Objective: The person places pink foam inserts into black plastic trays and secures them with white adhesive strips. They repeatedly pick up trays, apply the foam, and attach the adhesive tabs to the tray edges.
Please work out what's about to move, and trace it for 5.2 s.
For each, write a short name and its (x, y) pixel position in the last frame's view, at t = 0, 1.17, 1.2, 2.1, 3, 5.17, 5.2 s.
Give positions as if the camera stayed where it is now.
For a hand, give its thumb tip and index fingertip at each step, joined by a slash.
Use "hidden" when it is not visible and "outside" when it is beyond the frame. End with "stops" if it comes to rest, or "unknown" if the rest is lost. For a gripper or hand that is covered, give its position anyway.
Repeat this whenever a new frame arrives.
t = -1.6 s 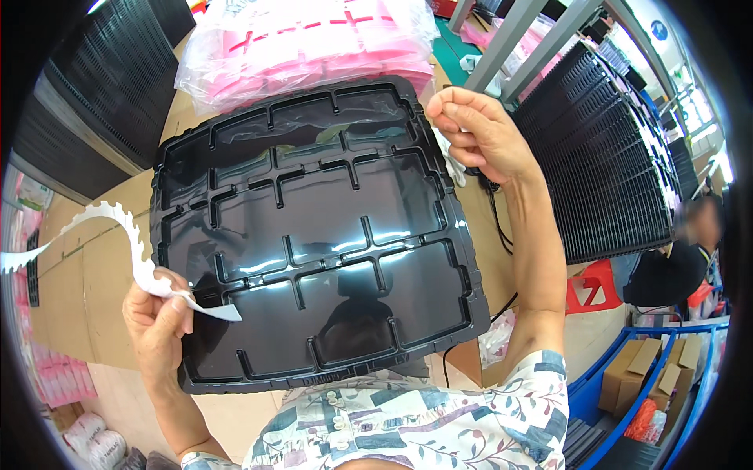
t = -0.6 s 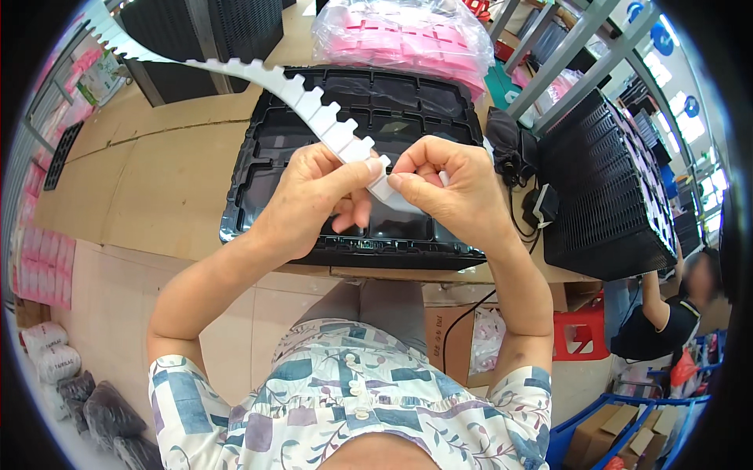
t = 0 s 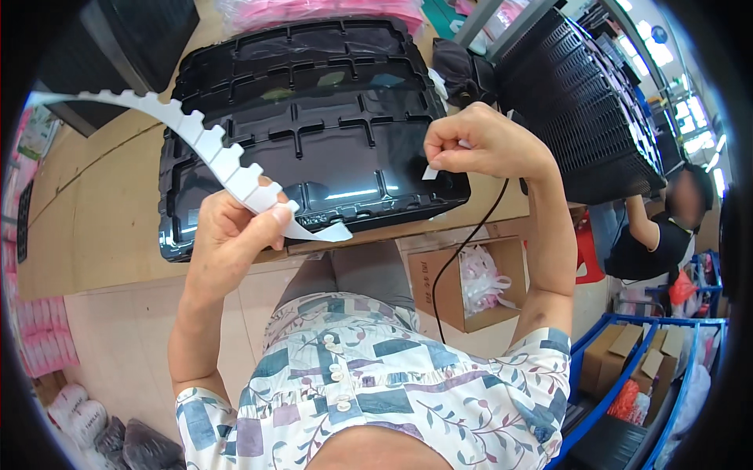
white notched strip of adhesive tabs: (159, 109) (180, 140) (180, 141) (71, 190) stops
pink foam insert: outside outside outside outside outside (278, 112) (277, 113)
small white adhesive tab: (431, 172) (416, 164) (412, 156) (416, 159) hidden hidden hidden
left hand: (281, 211)/(286, 213) (280, 220)/(281, 225) (280, 220)/(282, 225) (108, 153)/(104, 133) (281, 28)/(275, 5) (185, 216)/(191, 200) (186, 217)/(192, 201)
right hand: (438, 160)/(445, 158) (426, 161)/(431, 156) (426, 152)/(431, 148) (518, 268)/(521, 265) outside (441, 176)/(435, 166) (441, 176)/(435, 166)

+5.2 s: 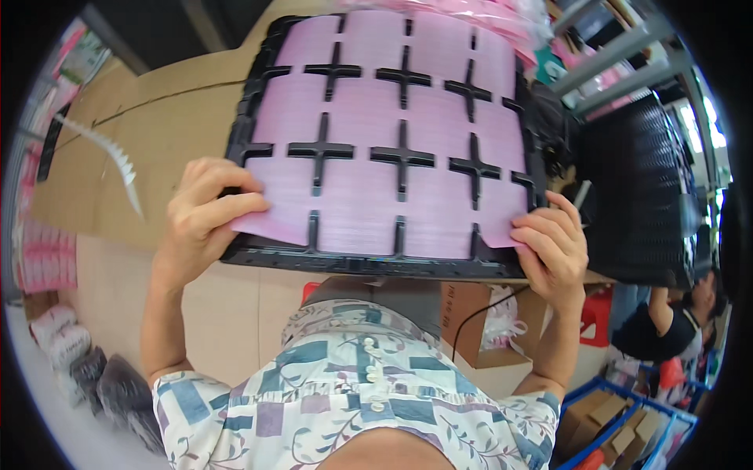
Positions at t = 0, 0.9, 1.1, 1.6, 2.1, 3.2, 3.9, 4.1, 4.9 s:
black plastic tray: (386, 134) (386, 134) (386, 134) (386, 134) (386, 134) (386, 134) (386, 134) (386, 134) (433, 126)
pink foam insert: (386, 132) (423, 131) (401, 136) (403, 127) (401, 124) (379, 131) (371, 134) (371, 134) (475, 147)
left hand: (246, 214)/(259, 201) (266, 262)/(245, 206) (243, 227)/(233, 203) (255, 236)/(268, 191) (387, 123)/(403, 81) (296, 58)/(299, 42) (282, 83)/(284, 62) (271, 236)/(267, 210) (202, 216)/(210, 136)
right hand: (520, 241)/(520, 233) (509, 269)/(526, 249) (578, 274)/(563, 258) (495, 290)/(511, 225) (476, 112)/(479, 90) (491, 92)/(501, 71) (508, 265)/(521, 219) (493, 291)/(511, 242) (531, 354)/(562, 341)

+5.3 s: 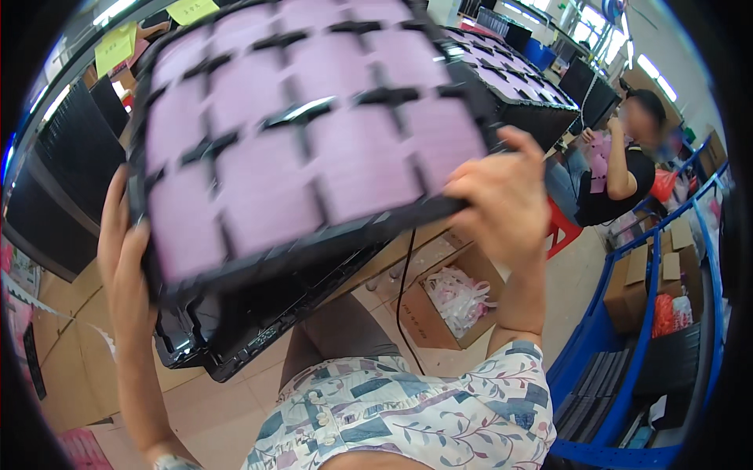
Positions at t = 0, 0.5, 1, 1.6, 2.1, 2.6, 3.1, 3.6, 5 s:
white notched strip of adhesive tabs: (65, 316) (65, 316) (65, 316) (65, 316) (65, 316) (65, 316) (65, 316) (65, 316) (91, 373)
black plastic tray: (300, 129) (474, 62) (488, 55) (477, 48) stops
pink foam insert: (300, 127) (474, 59) (487, 52) (479, 46) (479, 46) (479, 46) (479, 46) hidden hidden
black plastic tray: (253, 308) (253, 308) (254, 230) (240, 228) (243, 233) (244, 233) (234, 230) stops
left hand: (141, 227)/(129, 169) (426, 61)/(397, 56) (254, 358)/(241, 301) (225, 353)/(207, 298) (223, 355)/(186, 321) (211, 356)/(177, 325) (196, 357)/(160, 324) (79, 379)/(71, 378) (172, 351)/(178, 353)
right hand: (448, 213)/(460, 188) (558, 107)/(556, 82) (491, 89)/(500, 80) (505, 88)/(495, 75) (514, 88)/(501, 74) (517, 87)/(502, 71) (501, 87)/(498, 72) (428, 164)/(408, 136) (195, 360)/(185, 362)

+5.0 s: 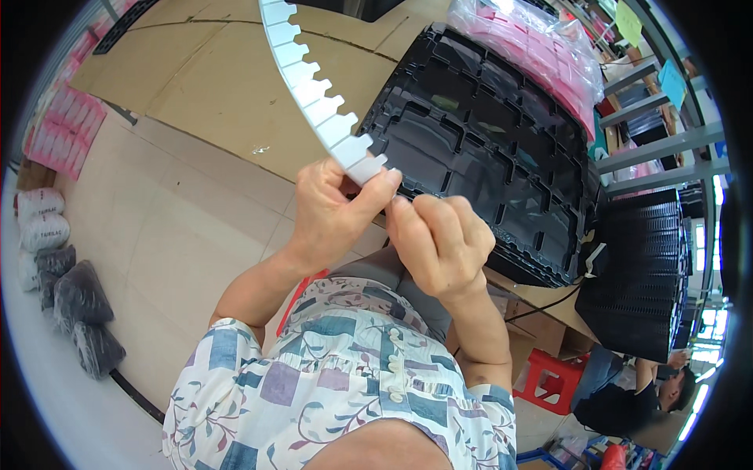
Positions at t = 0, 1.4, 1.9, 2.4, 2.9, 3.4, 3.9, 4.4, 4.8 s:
white notched strip of adhesive tabs: (294, 68) (333, 78) (317, 77) (348, 59) (324, 62) (363, 30) (356, 13) (357, 15) (362, 15)
small white adhesive tab: (386, 188) (401, 153) hidden hidden hidden hidden hidden hidden hidden
small white adhesive tab: hidden hidden hidden (384, 144) (426, 181) (469, 65) (450, 52) stops
left hand: (396, 173)/(391, 180) (369, 199)/(368, 202) (364, 195)/(367, 191) (373, 150)/(377, 138) (385, 132)/(390, 136) (416, 175)/(417, 164) (407, 185)/(412, 179) (408, 192)/(413, 181) (416, 188)/(418, 174)
right hand: (408, 209)/(408, 201) (414, 144)/(422, 139) (470, 109)/(466, 112) (392, 157)/(399, 157) (407, 159)/(414, 156) (475, 62)/(480, 65) (455, 46)/(461, 47) (452, 46)/(456, 41) (457, 46)/(462, 44)

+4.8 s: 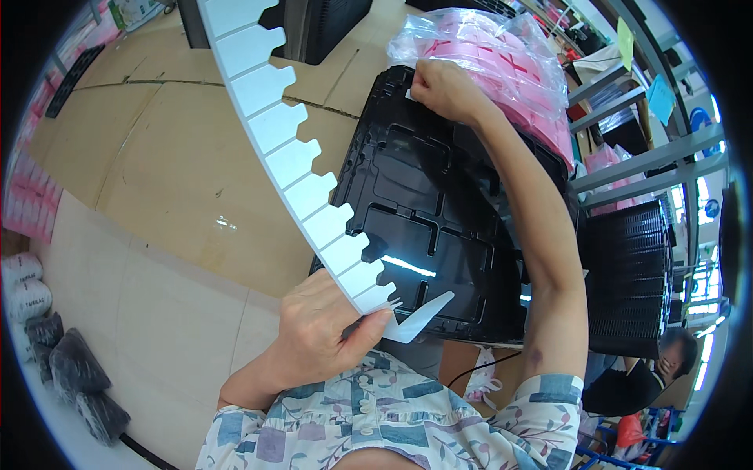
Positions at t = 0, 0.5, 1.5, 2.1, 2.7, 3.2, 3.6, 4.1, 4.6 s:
white notched strip of adhesive tabs: (275, 132) (308, 122) (293, 144) (313, 152) (295, 165) (300, 205) (308, 212) (329, 207) (297, 214)
small white adhesive tab: hidden hidden (431, 266) (556, 179) (538, 167) (533, 160) (550, 166) (539, 167) (538, 169)
left hand: (382, 311)/(383, 298) (367, 301)/(367, 279) (411, 248)/(427, 260) (434, 310)/(434, 310) (423, 313)/(420, 317) (428, 314)/(426, 311) (428, 313)/(428, 310) (426, 309)/(421, 308) (422, 309)/(415, 311)
right hand: (415, 86)/(420, 82) (463, 99)/(462, 105) (452, 290)/(454, 284) (561, 173)/(562, 178) (543, 160)/(545, 159) (539, 168)/(543, 166) (557, 162)/(552, 166) (544, 165)/(546, 165) (539, 173)/(544, 170)

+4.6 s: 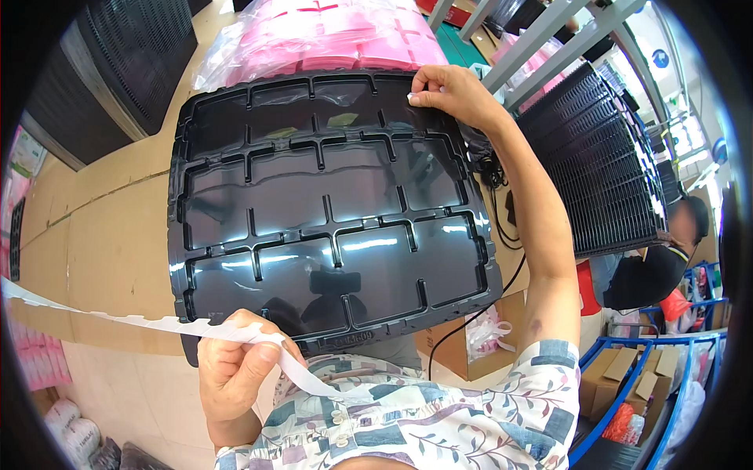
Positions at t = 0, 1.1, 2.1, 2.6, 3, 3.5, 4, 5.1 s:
white notched strip of adhesive tabs: (112, 318) (115, 322) (168, 229) (121, 251) (112, 258) (132, 290) (77, 327) (77, 327)
black plastic tray: (325, 200) (325, 200) (325, 200) (325, 200) (325, 200) (325, 200) (330, 208) (314, 218)
small white adhesive tab: hidden hidden hidden hidden hidden hidden (219, 317) (209, 345)
small white adhesive tab: hidden hidden (316, 322) (474, 280) (470, 257) (461, 257) hidden (447, 273)
left hand: (267, 341)/(273, 340) (263, 334)/(270, 335) (313, 336)/(316, 312) (276, 365)/(300, 354) (238, 347)/(269, 351) (300, 390)/(307, 359) (367, 348)/(395, 311) (360, 342)/(372, 323)
right hand: (414, 101)/(421, 95) (456, 66)/(453, 77) (335, 324)/(340, 311) (488, 275)/(491, 268) (474, 252)/(482, 246) (461, 250)/(469, 242) (461, 256)/(473, 254) (483, 330)/(486, 333)

